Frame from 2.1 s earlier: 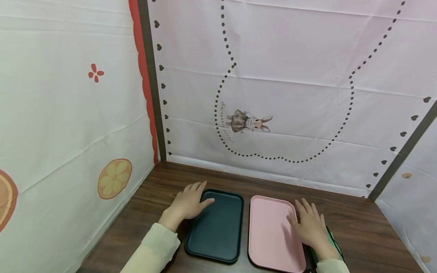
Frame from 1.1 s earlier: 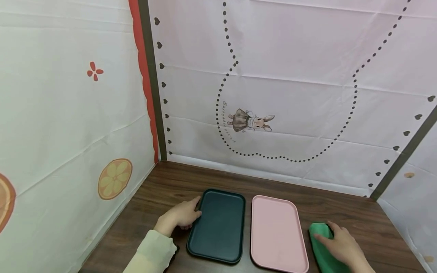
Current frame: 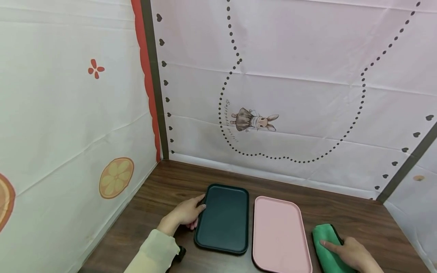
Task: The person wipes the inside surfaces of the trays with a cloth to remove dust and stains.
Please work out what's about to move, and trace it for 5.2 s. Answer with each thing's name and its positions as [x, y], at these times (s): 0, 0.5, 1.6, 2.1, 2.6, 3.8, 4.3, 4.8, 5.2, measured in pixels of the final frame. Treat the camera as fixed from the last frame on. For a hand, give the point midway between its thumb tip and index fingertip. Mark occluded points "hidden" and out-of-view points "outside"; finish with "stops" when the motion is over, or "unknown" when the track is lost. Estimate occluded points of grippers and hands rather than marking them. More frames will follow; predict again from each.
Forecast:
green cloth with black trim: [330, 249] [329, 239] [283, 206] [273, 204] [262, 202] [243, 198] [237, 196] [234, 195] [229, 195]
right hand: [320, 240] [318, 223] [273, 194] [263, 192] [254, 188] [236, 185] [230, 185] [228, 184] [223, 184]

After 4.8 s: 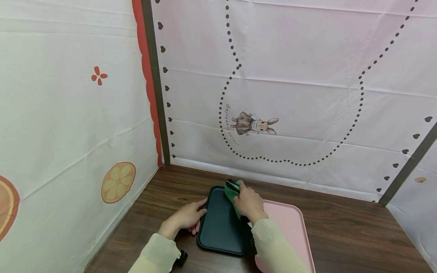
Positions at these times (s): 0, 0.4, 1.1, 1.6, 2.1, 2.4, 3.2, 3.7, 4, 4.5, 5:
green cloth with black trim: [235, 198] [230, 198] [225, 198] [221, 199] [219, 200] [218, 202] [216, 208] [215, 212] [215, 214] [214, 218] [213, 221]
right hand: [229, 187] [224, 187] [217, 187] [213, 188] [210, 190] [209, 192] [207, 197] [206, 201] [205, 204] [205, 209] [204, 213]

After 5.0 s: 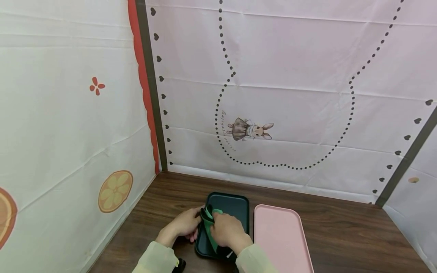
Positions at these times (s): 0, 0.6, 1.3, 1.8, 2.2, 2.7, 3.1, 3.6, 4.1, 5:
green cloth with black trim: [211, 227] [211, 231] [212, 234] [214, 231] [216, 227] [219, 221] [221, 215] [224, 212] [226, 209] [229, 206]
right hand: [202, 219] [202, 224] [202, 228] [206, 225] [209, 219] [214, 212] [217, 208] [219, 204] [220, 203] [224, 203]

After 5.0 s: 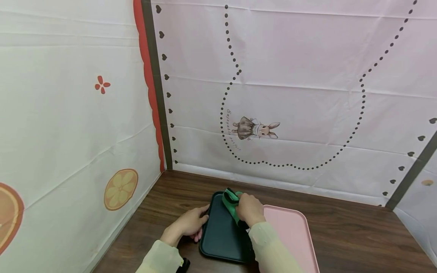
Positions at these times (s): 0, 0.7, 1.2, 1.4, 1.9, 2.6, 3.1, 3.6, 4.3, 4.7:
green cloth with black trim: [234, 206] [236, 206] [237, 207] [236, 208] [235, 212] [232, 214] [231, 216] [227, 219] [223, 223] [220, 225]
right hand: [229, 202] [233, 206] [231, 202] [230, 202] [229, 204] [226, 207] [225, 209] [221, 214] [214, 219] [211, 222]

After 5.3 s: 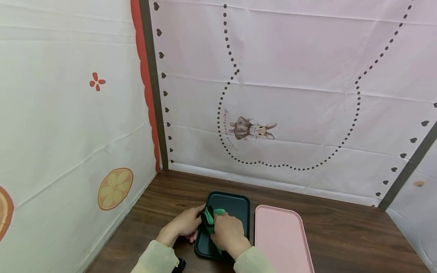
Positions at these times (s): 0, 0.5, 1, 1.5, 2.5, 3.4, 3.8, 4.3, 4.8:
green cloth with black trim: [214, 226] [212, 226] [212, 225] [213, 222] [218, 215] [221, 210] [222, 208] stops
right hand: [204, 224] [204, 223] [205, 226] [208, 225] [212, 216] [214, 211] [215, 211] [217, 209] [218, 208]

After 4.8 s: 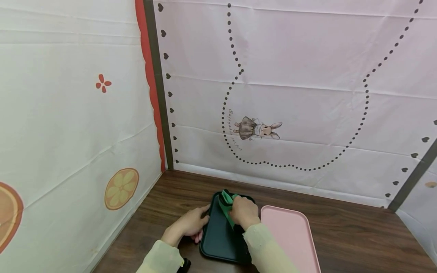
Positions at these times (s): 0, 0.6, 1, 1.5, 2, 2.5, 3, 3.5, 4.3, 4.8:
green cloth with black trim: [230, 207] [231, 207] [231, 207] [232, 209] [231, 211] [230, 213] [231, 213] [230, 217] [229, 220] [228, 222]
right hand: [223, 209] [224, 208] [224, 208] [224, 211] [224, 213] [225, 213] [225, 215] [225, 219] stops

